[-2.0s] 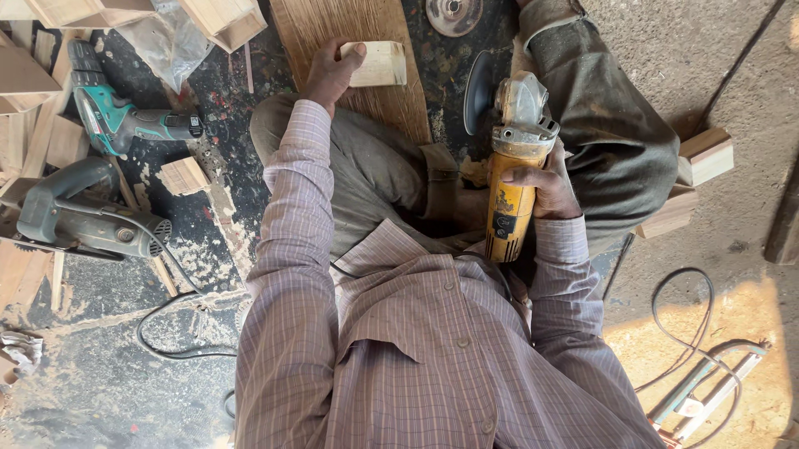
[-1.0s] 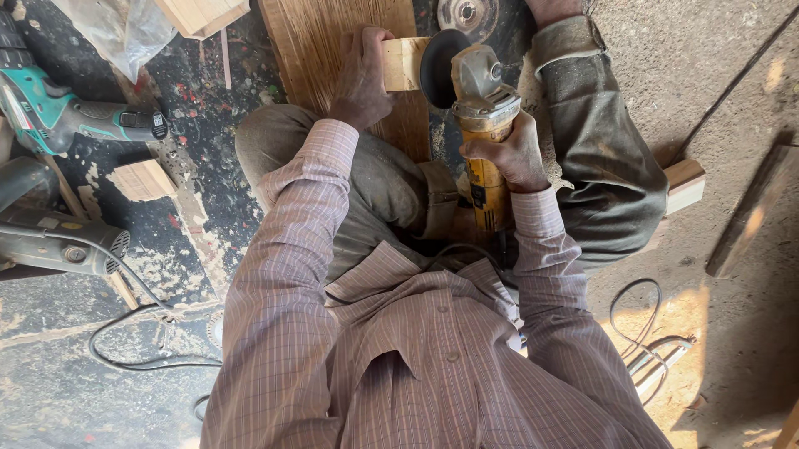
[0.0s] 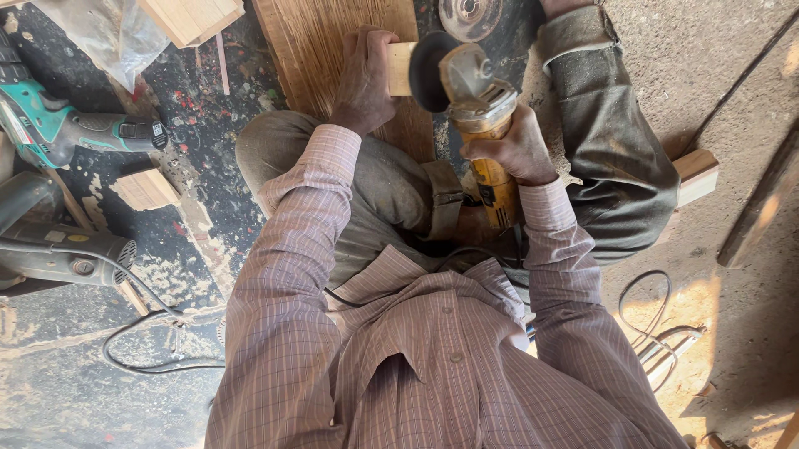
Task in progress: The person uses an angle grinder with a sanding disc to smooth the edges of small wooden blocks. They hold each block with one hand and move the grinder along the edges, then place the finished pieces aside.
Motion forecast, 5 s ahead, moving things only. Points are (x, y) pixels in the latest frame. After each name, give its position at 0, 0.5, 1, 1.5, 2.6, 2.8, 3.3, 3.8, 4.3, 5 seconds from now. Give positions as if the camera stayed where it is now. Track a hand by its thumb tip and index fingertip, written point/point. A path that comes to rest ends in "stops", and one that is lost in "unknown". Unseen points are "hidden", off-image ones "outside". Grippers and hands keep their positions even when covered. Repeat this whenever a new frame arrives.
yellow angle grinder: (483, 130) (474, 151) (476, 155) (474, 130) (516, 161) (523, 182) (522, 203) (520, 209) (529, 218) (525, 226)
smooth pale wooden block: (401, 69) (410, 61) (412, 59) (394, 65) (404, 47) (401, 40) (389, 45) (392, 43) (403, 92) (398, 186)
left hand: (396, 87)/(392, 39) (408, 87)/(389, 37) (417, 90)/(387, 37) (405, 91)/(389, 39) (409, 76)/(376, 26) (409, 73)/(371, 26) (375, 81)/(399, 34) (382, 78)/(404, 28) (375, 97)/(383, 49) (391, 230)/(401, 144)
right hand: (466, 150)/(472, 114) (461, 173)/(471, 122) (462, 177)/(471, 129) (461, 154)/(468, 114) (500, 173)/(503, 141) (509, 193)/(518, 149) (504, 218)/(514, 177) (501, 223)/(513, 182) (510, 234)/(521, 193) (504, 242)/(515, 201)

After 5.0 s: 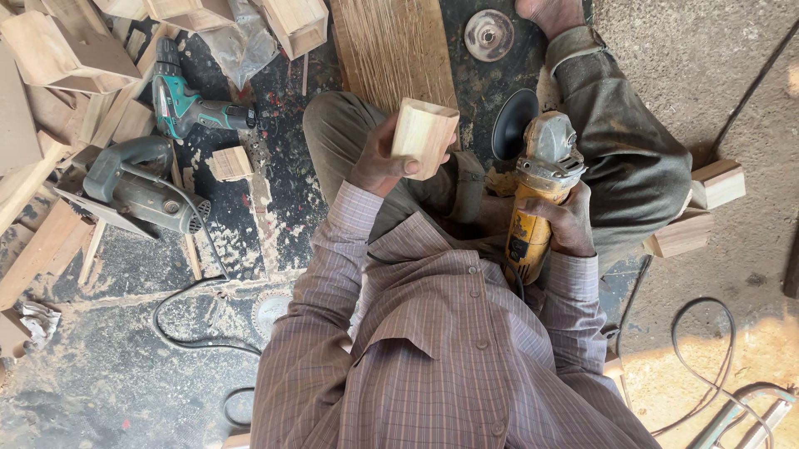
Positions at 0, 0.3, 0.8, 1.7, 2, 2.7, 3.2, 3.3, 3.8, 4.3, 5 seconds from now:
yellow angle grinder: (541, 193) (545, 192) (538, 168) (524, 135) (504, 135) (500, 140) (548, 146) (547, 157) (567, 182) (581, 189) (680, 267)
smooth pale wooden block: (424, 137) (433, 100) (448, 80) (462, 86) (459, 79) (458, 80) (457, 86) (454, 83) outside outside outside
left hand: (415, 165)/(429, 111) (436, 130)/(418, 83) (456, 102)/(434, 60) (455, 109)/(441, 73) (464, 101)/(442, 71) (460, 98)/(441, 72) (454, 109)/(439, 73) (453, 107)/(436, 70) outside outside (551, 119)/(550, 99)
right hand: (522, 207)/(531, 173) (526, 206)/(535, 173) (516, 180)/(526, 151) (502, 152)/(518, 106) (488, 155)/(506, 105) (490, 160)/(507, 112) (531, 158)/(535, 138) (533, 166)/(536, 142) (553, 190)/(561, 158) (568, 198)/(578, 164) (684, 271)/(688, 234)

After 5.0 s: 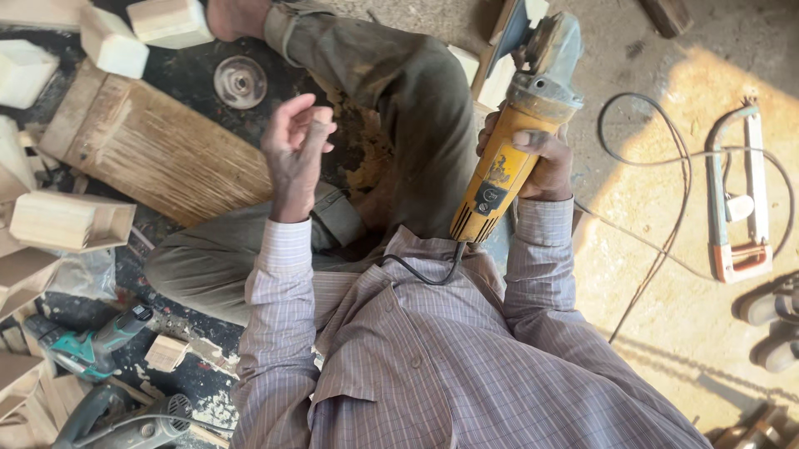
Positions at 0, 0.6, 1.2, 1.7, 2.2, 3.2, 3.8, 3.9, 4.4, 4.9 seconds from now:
yellow angle grinder: (521, 137) (576, 180) (578, 173) (523, 135) (417, 120) (345, 131) (378, 141) (379, 143) (356, 165) (322, 190)
rough grained wooden block: (464, 65) (482, 75) (529, 34) (240, 135) (231, 142) (193, 124) (165, 249) (184, 259) (195, 264) (208, 260)
left hand: (324, 117)/(313, 100) (481, 85)/(492, 44) (505, 90)/(520, 2) (242, 145)/(217, 85) (253, 170)/(206, 107) (229, 145)/(185, 126) (220, 241)/(173, 245) (232, 253)/(189, 252) (257, 239)/(185, 267) (271, 246)/(199, 258)
right hand: (522, 141)/(506, 103) (582, 182)/(575, 151) (578, 176)/(570, 150) (521, 135)/(511, 103) (415, 133)/(403, 90) (344, 152)/(335, 122) (378, 156)/(363, 121) (376, 159)/(365, 121) (359, 189)/(341, 154) (334, 220)/(312, 187)

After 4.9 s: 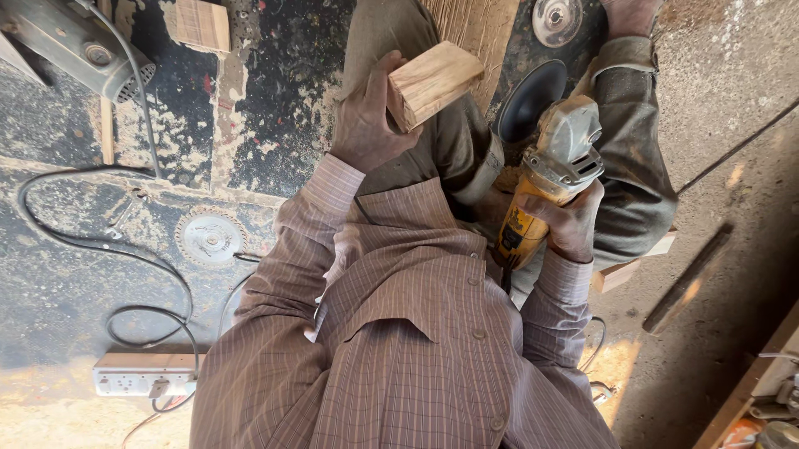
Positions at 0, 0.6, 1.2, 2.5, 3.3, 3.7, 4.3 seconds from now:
yellow angle grinder: (549, 178) (505, 172) (515, 167) (519, 156) (479, 168) (533, 164) (493, 167)
rough grained wooden block: (434, 84) (432, 80) (434, 80) (419, 84) (405, 79) (414, 84) (421, 79)
left hand: (422, 123)/(390, 50) (425, 125)/(399, 54) (427, 125)/(400, 58) (413, 128)/(393, 61) (405, 128)/(384, 61) (407, 127)/(385, 67) (422, 128)/(395, 58)
right hand: (523, 201)/(539, 164) (480, 205)/(495, 148) (487, 199)/(502, 147) (496, 186)/(509, 141) (472, 201)/(495, 135) (504, 190)/(519, 150) (475, 203)/(497, 136)

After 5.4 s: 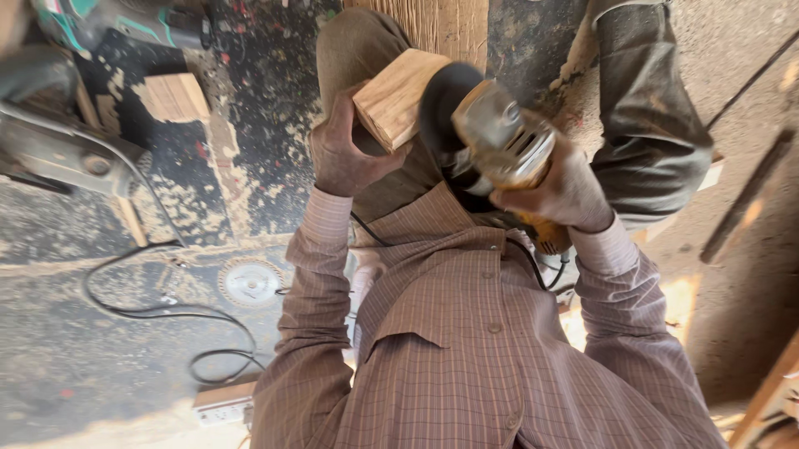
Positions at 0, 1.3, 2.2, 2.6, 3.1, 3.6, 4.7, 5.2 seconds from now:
yellow angle grinder: (514, 156) (548, 141) (539, 131) (556, 156) (544, 164) (511, 157) (508, 153) (516, 143)
rough grained wooden block: (397, 96) (399, 97) (401, 97) (394, 93) (395, 84) (400, 66) stops
left hand: (408, 138)/(366, 81) (402, 140)/(362, 84) (402, 140)/(365, 85) (397, 136)/(346, 71) (386, 118)/(348, 56) (398, 111)/(356, 52) (409, 112)/(363, 65) (408, 112)/(362, 69)
right hand: (500, 197)/(508, 131) (520, 174)/(537, 121) (516, 167)/(529, 108) (529, 188)/(539, 142) (514, 198)/(523, 154) (485, 193)/(493, 146) (483, 192)/(487, 145) (490, 180)/(495, 130)

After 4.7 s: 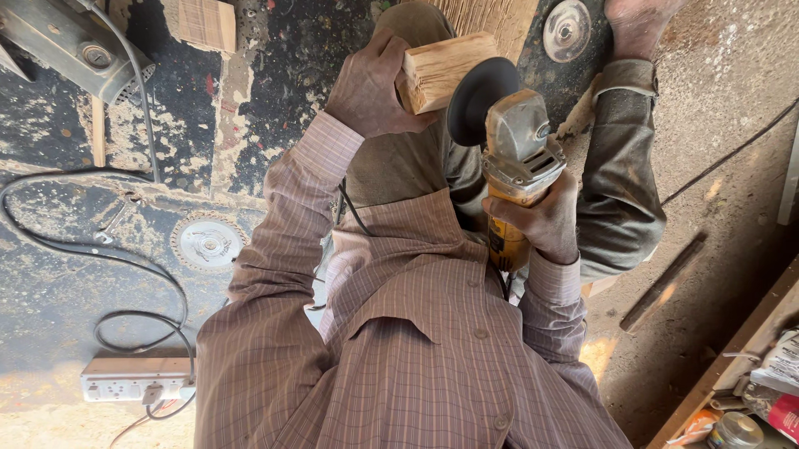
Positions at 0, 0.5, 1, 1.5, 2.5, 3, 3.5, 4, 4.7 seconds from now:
yellow angle grinder: (519, 175) (525, 170) (502, 171) (485, 172) (472, 174) (475, 172) (483, 167) (495, 166) (488, 162)
rough grained wooden block: (447, 70) (443, 71) (439, 70) (439, 67) (434, 61) (438, 58) (444, 58) (446, 57) (436, 58)
right hand: (488, 204)/(502, 163) (494, 196)/(508, 153) (477, 199)/(502, 139) (468, 202)/(494, 141) (464, 199)/(498, 137) (462, 196)/(487, 150) (470, 199)/(494, 136) (474, 198)/(498, 137) (466, 190)/(499, 128)

